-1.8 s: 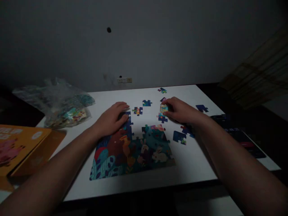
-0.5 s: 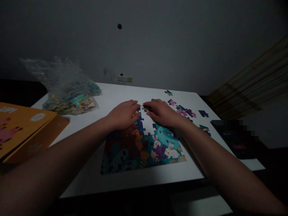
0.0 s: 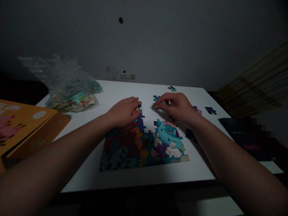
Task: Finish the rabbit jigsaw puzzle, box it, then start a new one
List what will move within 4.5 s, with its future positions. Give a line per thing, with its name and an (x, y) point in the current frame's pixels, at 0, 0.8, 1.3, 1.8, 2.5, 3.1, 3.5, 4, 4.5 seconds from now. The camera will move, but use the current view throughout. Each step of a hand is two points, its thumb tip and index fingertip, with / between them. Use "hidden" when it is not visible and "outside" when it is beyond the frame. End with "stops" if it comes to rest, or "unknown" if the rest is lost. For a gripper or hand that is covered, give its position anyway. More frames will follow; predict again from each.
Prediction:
blue puzzle piece with orange and pink figures: (155, 106) (146, 112) (149, 111) (147, 113) (148, 115) (148, 116) (148, 118) (149, 117) (148, 115)
right hand: (156, 105)/(156, 105) (149, 112)/(149, 116) (152, 110)/(150, 109) (151, 113)/(150, 114) (151, 114)/(150, 114) (150, 114)/(149, 113) (146, 120)/(143, 118) (146, 119)/(145, 116) (154, 106)/(152, 113)

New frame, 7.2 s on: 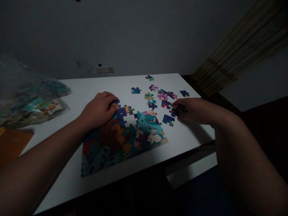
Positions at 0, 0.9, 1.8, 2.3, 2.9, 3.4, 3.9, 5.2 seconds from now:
dark blue puzzle piece with red patch: (175, 112) (128, 119) (128, 119) (130, 120) (127, 120) stops
blue and teal puzzle piece: (152, 104) (152, 104) (152, 104) (152, 104) (152, 104) (152, 104) (152, 104) (143, 102)
left hand: (118, 105)/(119, 102) (117, 106)/(120, 103) (118, 106)/(120, 102) (118, 106)/(121, 102) (121, 107)/(122, 101) (133, 127)/(134, 107) (125, 120)/(133, 109) (122, 110)/(123, 102)
right hand: (180, 119)/(173, 109) (124, 116)/(125, 114) (125, 119)/(123, 112) (129, 119)/(130, 117) (147, 77)/(144, 88) (157, 65)/(151, 81) (180, 55)/(165, 72) (139, 102)/(139, 97)

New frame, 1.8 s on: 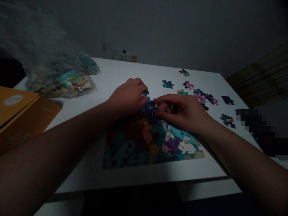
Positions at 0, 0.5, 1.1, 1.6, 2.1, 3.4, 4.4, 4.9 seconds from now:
blue and teal puzzle piece: (186, 104) (186, 104) (186, 104) (186, 104) (186, 104) (184, 98) (167, 106) (165, 96)
left hand: (146, 97)/(147, 93) (146, 96)/(147, 93) (150, 98)/(150, 92) (160, 125)/(162, 102) (151, 114)/(161, 104) (150, 102)/(149, 93) (150, 103)/(150, 93) (149, 103)/(149, 91)
right hand: (155, 114)/(153, 105) (157, 115)/(158, 112) (205, 65)/(188, 81) (223, 51)/(199, 74) (270, 39)/(219, 65) (179, 97)/(177, 91) (166, 104)/(162, 102) (167, 95)/(168, 89)

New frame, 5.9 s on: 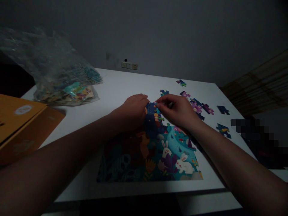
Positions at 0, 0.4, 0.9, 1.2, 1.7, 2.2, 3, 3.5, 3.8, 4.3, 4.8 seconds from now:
blue and teal puzzle piece: (153, 109) (153, 109) (156, 109) (156, 108) (156, 108) (155, 108) (168, 105) (172, 115) (169, 117) (167, 118) (166, 118)
left hand: (145, 109)/(150, 107) (146, 109)/(149, 104) (147, 111)/(150, 107) (149, 112)/(150, 113) (149, 114)/(150, 115) (149, 114)/(149, 115) (149, 112)/(147, 113) stops
right hand: (156, 105)/(155, 104) (157, 106)/(157, 104) (157, 103)/(159, 106) (165, 95)/(160, 101) (161, 104)/(156, 102) (159, 109)/(155, 106) (169, 109)/(165, 101) (167, 112)/(174, 111) (166, 116)/(168, 113) (166, 118)/(176, 117) (165, 119)/(167, 117)

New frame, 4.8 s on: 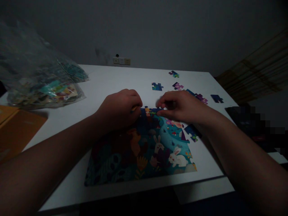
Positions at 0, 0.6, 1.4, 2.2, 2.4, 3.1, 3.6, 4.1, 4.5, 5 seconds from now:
yellow and green corner puzzle piece: hidden (173, 93) (172, 94) (168, 93) (168, 94) (169, 95) (175, 96) (166, 96) (167, 100) (167, 99)
left hand: (139, 108)/(140, 108) (138, 108)/(139, 109) (137, 99)/(139, 98) (128, 91)/(129, 91) (129, 92)/(130, 91) (130, 90)/(135, 93) (133, 90)/(133, 92) (132, 90)/(134, 94) (133, 90)/(135, 97) (134, 92)/(136, 98)
right hand: (157, 113)/(159, 111) (178, 82)/(175, 87) (170, 99)/(168, 93) (171, 96)/(166, 91) (171, 94)/(168, 92) (171, 96)/(165, 92) (167, 96)/(168, 93) (163, 91)/(163, 88) (162, 104)/(157, 96) (165, 96)/(172, 94)

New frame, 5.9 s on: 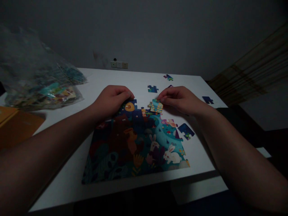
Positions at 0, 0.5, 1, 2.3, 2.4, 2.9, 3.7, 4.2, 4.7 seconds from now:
yellow and green corner puzzle piece: (156, 106) (156, 107) (198, 148) (192, 156) stops
left hand: (132, 95)/(133, 101) (132, 95)/(133, 101) (137, 105)/(136, 106) (137, 106)/(137, 107) (137, 106)/(137, 106) (138, 105)/(136, 105) (132, 103)/(132, 104) (136, 103)/(134, 104) (137, 106)/(137, 103)
right hand: (157, 102)/(159, 103) (157, 105)/(157, 104) (202, 143)/(195, 144) (207, 142)/(198, 145) (219, 140)/(207, 143) (248, 150)/(233, 155) (252, 156)/(238, 164) (239, 154)/(223, 161) (225, 144)/(220, 137)

